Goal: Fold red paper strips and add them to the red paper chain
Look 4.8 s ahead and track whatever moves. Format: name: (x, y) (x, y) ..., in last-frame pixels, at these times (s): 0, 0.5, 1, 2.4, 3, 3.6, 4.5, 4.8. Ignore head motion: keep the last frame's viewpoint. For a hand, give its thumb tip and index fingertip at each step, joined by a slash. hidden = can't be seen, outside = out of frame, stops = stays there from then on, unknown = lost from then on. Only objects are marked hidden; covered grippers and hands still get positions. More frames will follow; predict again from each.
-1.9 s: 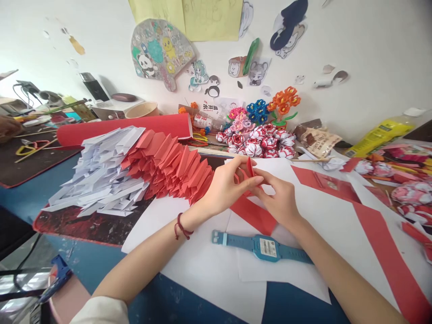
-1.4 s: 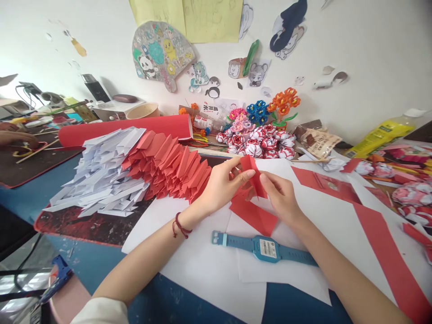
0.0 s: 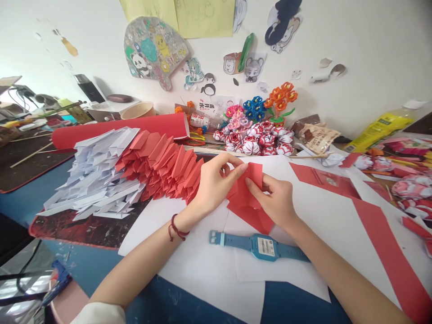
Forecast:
red paper strip: (251, 184) (251, 185) (252, 187) (261, 172) (260, 160) (258, 148) (262, 152) (261, 153)
left hand: (246, 165)/(242, 169) (248, 167)/(245, 173) (251, 168)/(247, 175) (256, 153)/(248, 166) (250, 151)/(247, 156) (260, 160)/(255, 167) (252, 166)/(249, 175) (255, 169)/(256, 171)
right hand: (248, 181)/(248, 187) (247, 181)/(249, 188) (249, 179)/(254, 191) (256, 161)/(261, 172) (253, 163)/(252, 161) (261, 153)/(258, 154) (262, 157)/(264, 172) (260, 160)/(264, 174)

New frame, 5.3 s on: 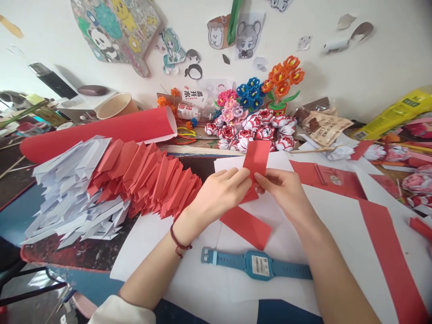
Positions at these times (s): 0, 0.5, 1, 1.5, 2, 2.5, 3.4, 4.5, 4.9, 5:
red paper strip: (254, 165) (257, 165) (264, 162) (262, 160) (265, 160) (266, 160) (268, 157) (264, 169) (259, 168) (248, 178)
left hand: (246, 183)/(245, 187) (248, 178)/(245, 174) (252, 182)/(258, 180) (246, 178)/(251, 178) (248, 177)/(251, 178) (248, 176)/(252, 179) (253, 175)/(245, 189) (250, 176)/(246, 180) (250, 177)/(243, 185) (244, 173)/(240, 178)
right hand: (254, 173)/(255, 185) (251, 179)/(252, 186) (258, 175)/(261, 187) (254, 180)/(253, 183) (252, 182)/(249, 181) (252, 180)/(253, 185) (256, 177)/(256, 181) (251, 182)/(256, 190) (255, 177)/(251, 177) (247, 185)/(244, 185)

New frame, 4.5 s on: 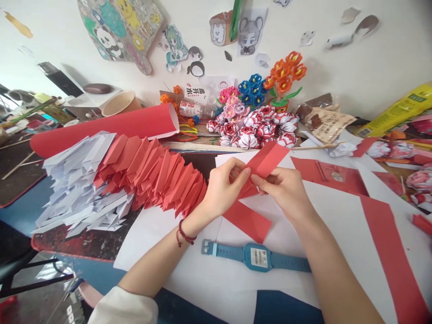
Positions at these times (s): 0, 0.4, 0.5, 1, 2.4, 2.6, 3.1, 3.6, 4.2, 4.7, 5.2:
red paper strip: (264, 163) (259, 163) (248, 172) (246, 181) (252, 188) (254, 188) (252, 187) (249, 191) (250, 193) (249, 192) (248, 181)
left hand: (250, 170)/(247, 174) (250, 171)/(244, 179) (244, 167)/(240, 172) (238, 167)/(237, 170) (254, 170)/(241, 177) (253, 169)/(245, 176) (246, 170)/(242, 174) (243, 172)/(241, 176) (245, 171)/(232, 184) (243, 170)/(235, 182) (237, 167)/(235, 172)
right hand: (251, 175)/(256, 184) (255, 171)/(251, 171) (247, 178)/(245, 179) (247, 176)/(243, 170) (248, 178)/(249, 183) (249, 177)/(248, 180) (247, 179)/(247, 182) (244, 181)/(246, 186) (244, 182)/(245, 184) (244, 184)/(242, 181) (244, 182)/(246, 169)

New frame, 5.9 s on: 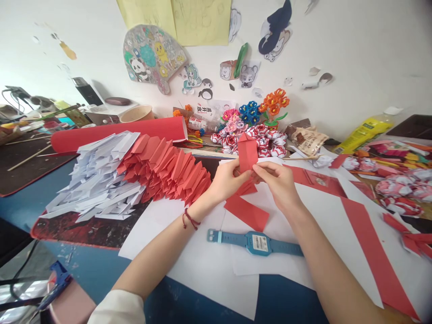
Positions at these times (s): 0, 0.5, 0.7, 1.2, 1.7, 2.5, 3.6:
red paper strip: (248, 155) (260, 156) (255, 155) (254, 151) (258, 149) (259, 153) (260, 156)
left hand: (252, 172)/(252, 169) (249, 170)/(250, 154) (252, 174)/(253, 174) (249, 167)/(249, 168) (252, 164)/(246, 170) (256, 166)/(247, 173) (251, 165)/(241, 178)
right hand: (254, 167)/(253, 169) (263, 162)/(261, 166) (260, 163)/(258, 168) (260, 163)/(257, 166) (258, 165)/(256, 166) (255, 167)/(252, 166) (253, 169)/(252, 171)

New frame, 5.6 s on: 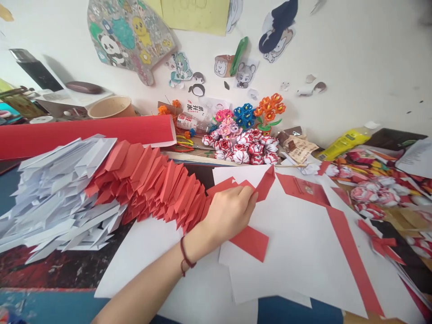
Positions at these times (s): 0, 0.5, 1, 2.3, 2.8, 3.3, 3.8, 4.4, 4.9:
red paper strip: (264, 184) (265, 195) (264, 194) (269, 200) (269, 202) stops
left hand: (254, 195)/(246, 208) (256, 202)/(248, 206) (256, 201)/(245, 204) (257, 206)/(247, 208) stops

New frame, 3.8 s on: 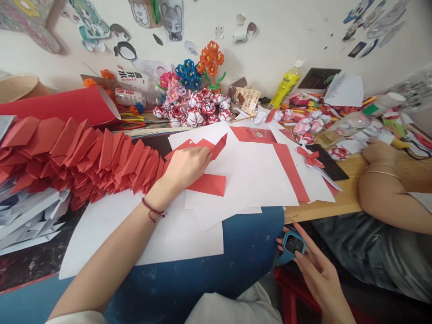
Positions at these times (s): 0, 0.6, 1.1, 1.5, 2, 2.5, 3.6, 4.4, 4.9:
right hand: (298, 250)/(296, 226) (294, 251)/(295, 226) (297, 249)/(295, 227) (295, 250)/(294, 227) (292, 246)/(293, 226) (290, 243)/(290, 228) (290, 247)/(292, 230) (291, 248)/(294, 226) (290, 244)/(293, 227)

